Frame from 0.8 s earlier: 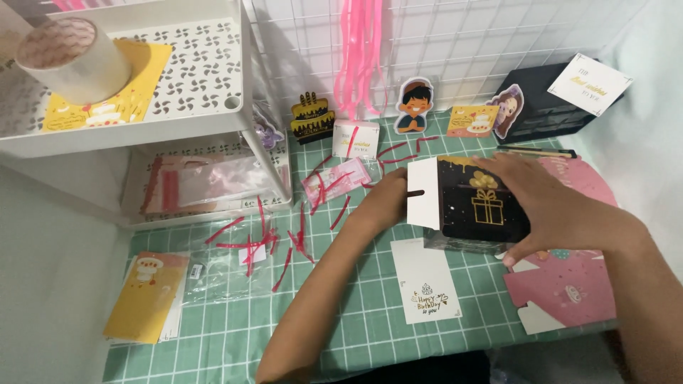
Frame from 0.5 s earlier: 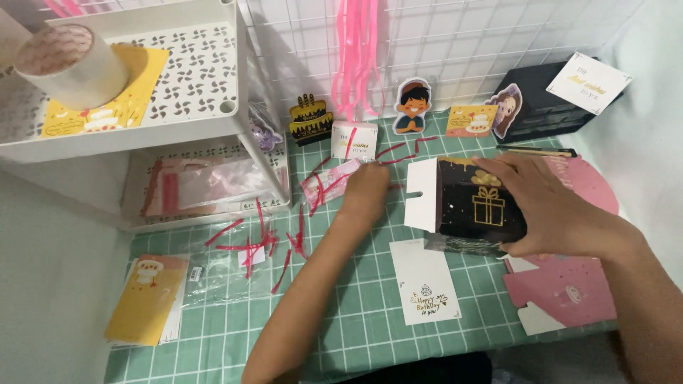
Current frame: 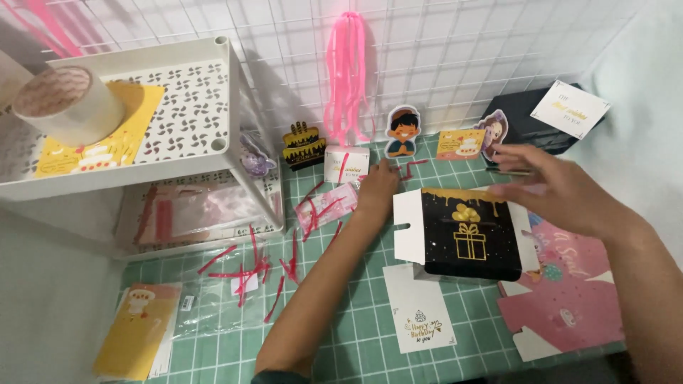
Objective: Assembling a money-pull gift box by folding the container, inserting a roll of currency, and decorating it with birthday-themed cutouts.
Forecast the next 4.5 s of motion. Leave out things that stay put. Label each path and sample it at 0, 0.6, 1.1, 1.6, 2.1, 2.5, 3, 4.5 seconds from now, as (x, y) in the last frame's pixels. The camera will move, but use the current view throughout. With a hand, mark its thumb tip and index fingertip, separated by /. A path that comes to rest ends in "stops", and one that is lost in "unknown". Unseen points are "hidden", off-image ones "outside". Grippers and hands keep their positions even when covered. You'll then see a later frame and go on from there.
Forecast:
bunch of red ribbon strips: (259, 271) (259, 271) (259, 271) (259, 271) (277, 269) (280, 265) (284, 256) (264, 256)
left hand: (386, 183)/(391, 174) (326, 230)/(330, 229) (307, 229)/(311, 229) (284, 255)/(293, 252) (239, 296)/(246, 280) (271, 295)/(263, 290) (266, 287)/(265, 285) (239, 284)/(240, 275)
right hand: (489, 196)/(486, 150) (412, 180)/(412, 178) (375, 214)/(365, 207) (339, 197)/(338, 197) (306, 196)/(308, 198) (323, 234)/(324, 238) (329, 195)/(331, 200) (318, 249)/(313, 247)

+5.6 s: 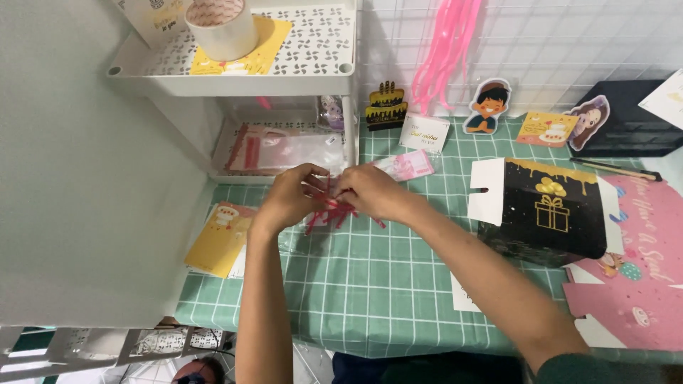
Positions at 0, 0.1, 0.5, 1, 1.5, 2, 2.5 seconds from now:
bunch of red ribbon strips: (334, 209) (331, 204) (329, 202) (338, 206) (341, 197) (345, 194) (342, 207)
left hand: (324, 210)/(326, 176) (322, 207)/(322, 173) (336, 199)/(325, 157) (330, 173)/(318, 156) (334, 206)/(343, 169) (361, 195)/(363, 184) (311, 196)/(317, 176)
right hand: (343, 201)/(338, 199) (348, 210)/(341, 197) (331, 212)/(313, 180) (344, 186)/(342, 183) (337, 210)/(344, 165) (344, 213)/(348, 163) (365, 234)/(379, 225)

